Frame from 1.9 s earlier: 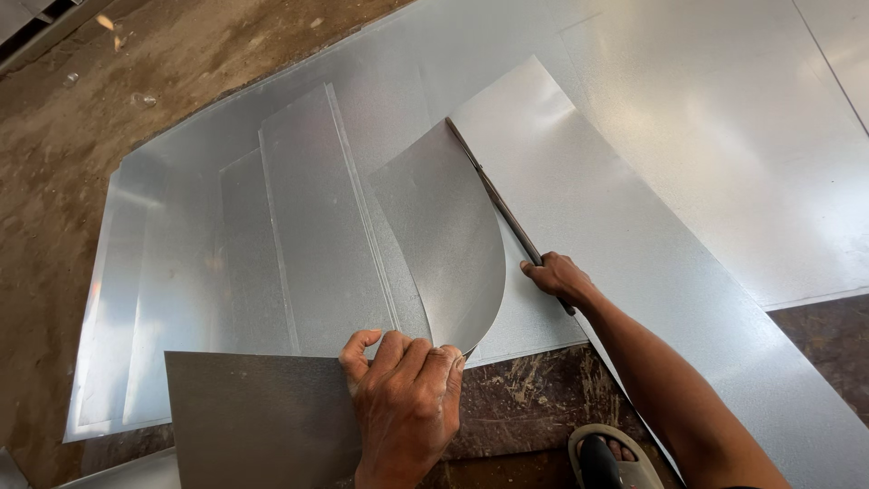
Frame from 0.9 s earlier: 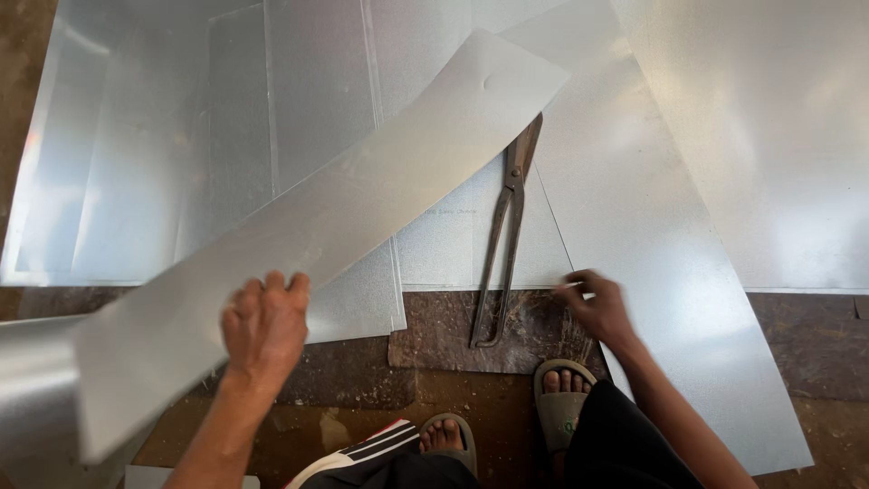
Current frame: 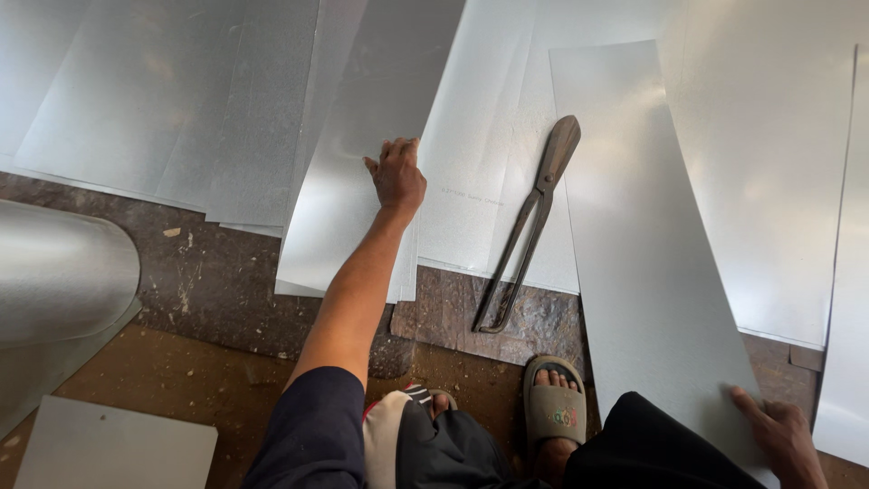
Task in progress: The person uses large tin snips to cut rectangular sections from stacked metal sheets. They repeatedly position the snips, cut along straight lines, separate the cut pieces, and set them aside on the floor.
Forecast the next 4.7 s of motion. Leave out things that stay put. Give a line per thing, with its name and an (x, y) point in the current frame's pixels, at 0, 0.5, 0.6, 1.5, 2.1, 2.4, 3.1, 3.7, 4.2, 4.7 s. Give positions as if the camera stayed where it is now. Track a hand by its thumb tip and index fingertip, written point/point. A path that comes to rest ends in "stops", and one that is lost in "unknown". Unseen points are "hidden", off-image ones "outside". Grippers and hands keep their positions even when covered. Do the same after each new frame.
narrow metal strip: (380, 115) (365, 125) (375, 127) (375, 127) (375, 127) (375, 127) hidden hidden hidden hidden
narrow metal strip: (645, 258) (746, 261) (789, 284) (655, 199) (540, 164) (424, 150) (409, 121) stops
wide metal sheet: (850, 272) (850, 272) (850, 272) (850, 272) (850, 272) (850, 272) (850, 272) outside outside outside
left hand: (407, 165)/(415, 140) (432, 199)/(422, 173) (444, 231)/(439, 209) (562, 284)/(559, 289) (495, 269)/(490, 267) (385, 262)/(361, 257) (315, 231)/(293, 222) (671, 336)/(675, 326) (766, 351)/(753, 354) (719, 340)/(702, 334)
right hand: (731, 381)/(741, 420) (811, 417)/(829, 456) (830, 431)/(844, 467) (685, 315)/(673, 329) (576, 295)/(569, 309) (505, 322)/(495, 311) (695, 322)/(682, 314) (862, 451)/outside (846, 397)/(847, 417) (782, 462)/(757, 447)

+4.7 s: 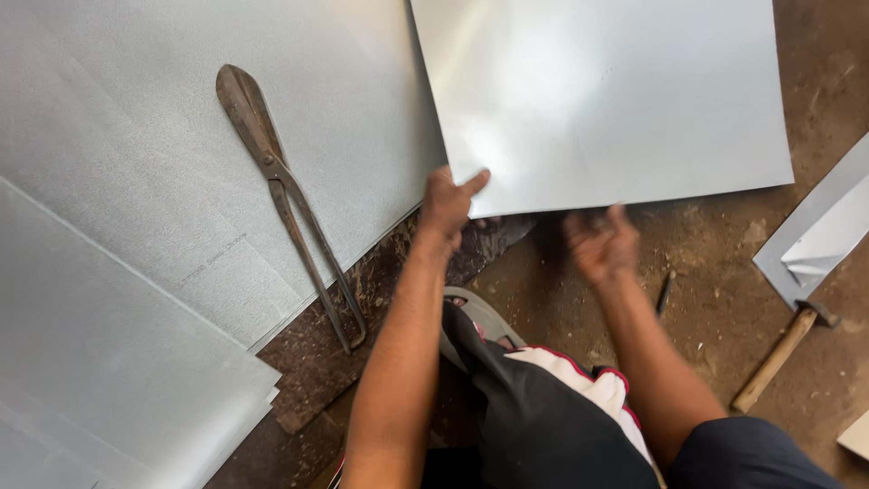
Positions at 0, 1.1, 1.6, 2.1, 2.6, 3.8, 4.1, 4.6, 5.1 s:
large tin snips: (287, 198) (287, 198) (287, 198) (308, 203) (345, 194) (350, 214) (348, 213) (324, 198) (325, 204)
wide metal sheet: (604, 75) (233, 110) (175, 120) (196, 64) outside (187, 30) (189, 26) outside (172, 12)
left hand: (490, 174)/(480, 175) (118, 350)/(155, 304) (243, 242)/(260, 238) (201, 231)/(239, 213) (187, 161)/(205, 156) (217, 166)/(231, 164) (216, 165)/(232, 164) (200, 159)/(222, 154) (199, 160)/(225, 154)
right hand: (619, 204)/(599, 202) (333, 132)/(338, 148) (307, 285)/(348, 278) (329, 280)/(340, 270) (403, 274)/(425, 286) (411, 288)/(437, 295) (409, 288)/(439, 299) (370, 262)/(396, 275) (368, 263)/(398, 276)

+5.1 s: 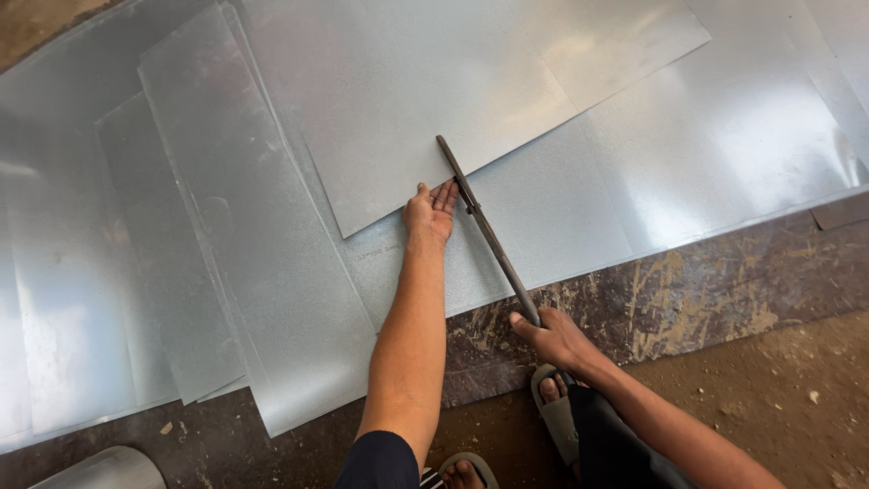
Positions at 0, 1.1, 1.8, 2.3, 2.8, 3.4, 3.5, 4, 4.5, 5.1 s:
large tin snips: (493, 246) (471, 210) (466, 198) (462, 186) (498, 232) (500, 242) (501, 240) (496, 239) (483, 225) (470, 211)
wide metal sheet: (462, 75) (459, 41) (466, 42) (470, 46) (521, 118) (528, 124) (528, 120) (528, 126) (533, 124) (535, 130)
left hand: (417, 179)/(434, 179) (416, 173)/(427, 172) (418, 181)/(428, 181) (422, 190)/(430, 191) (445, 244)/(455, 243) (458, 266)/(459, 265) (459, 265)/(461, 261) (454, 276)/(459, 276) (458, 285)/(461, 281) (459, 298)/(458, 289)
right hand: (511, 314)/(532, 338) (473, 264)/(499, 265) (471, 246)/(490, 261) (458, 226)/(478, 236) (512, 291)/(536, 308) (506, 292)/(525, 314) (508, 289)/(524, 310) (497, 284)/(513, 301) (488, 270)/(495, 274) (473, 258)/(483, 266)

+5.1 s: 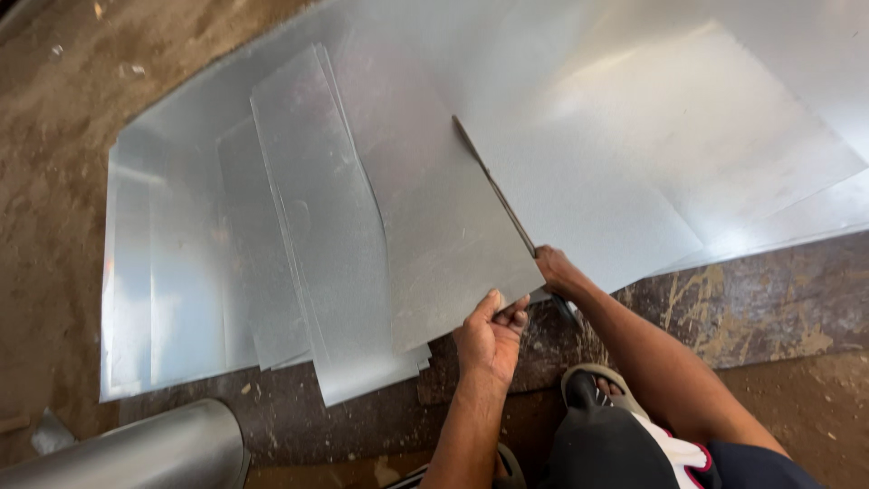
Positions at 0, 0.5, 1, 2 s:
large tin snips: (513, 219) (504, 206) (543, 244) (555, 261)
wide metal sheet: (570, 147) (572, 142) (583, 167) (603, 198)
left hand: (494, 292)/(495, 286) (495, 300)/(501, 297) (477, 330)/(490, 325) (523, 438)/(522, 406)
right hand: (514, 262)/(524, 271) (503, 236)/(513, 250) (559, 289)/(573, 313) (565, 293)/(580, 327)

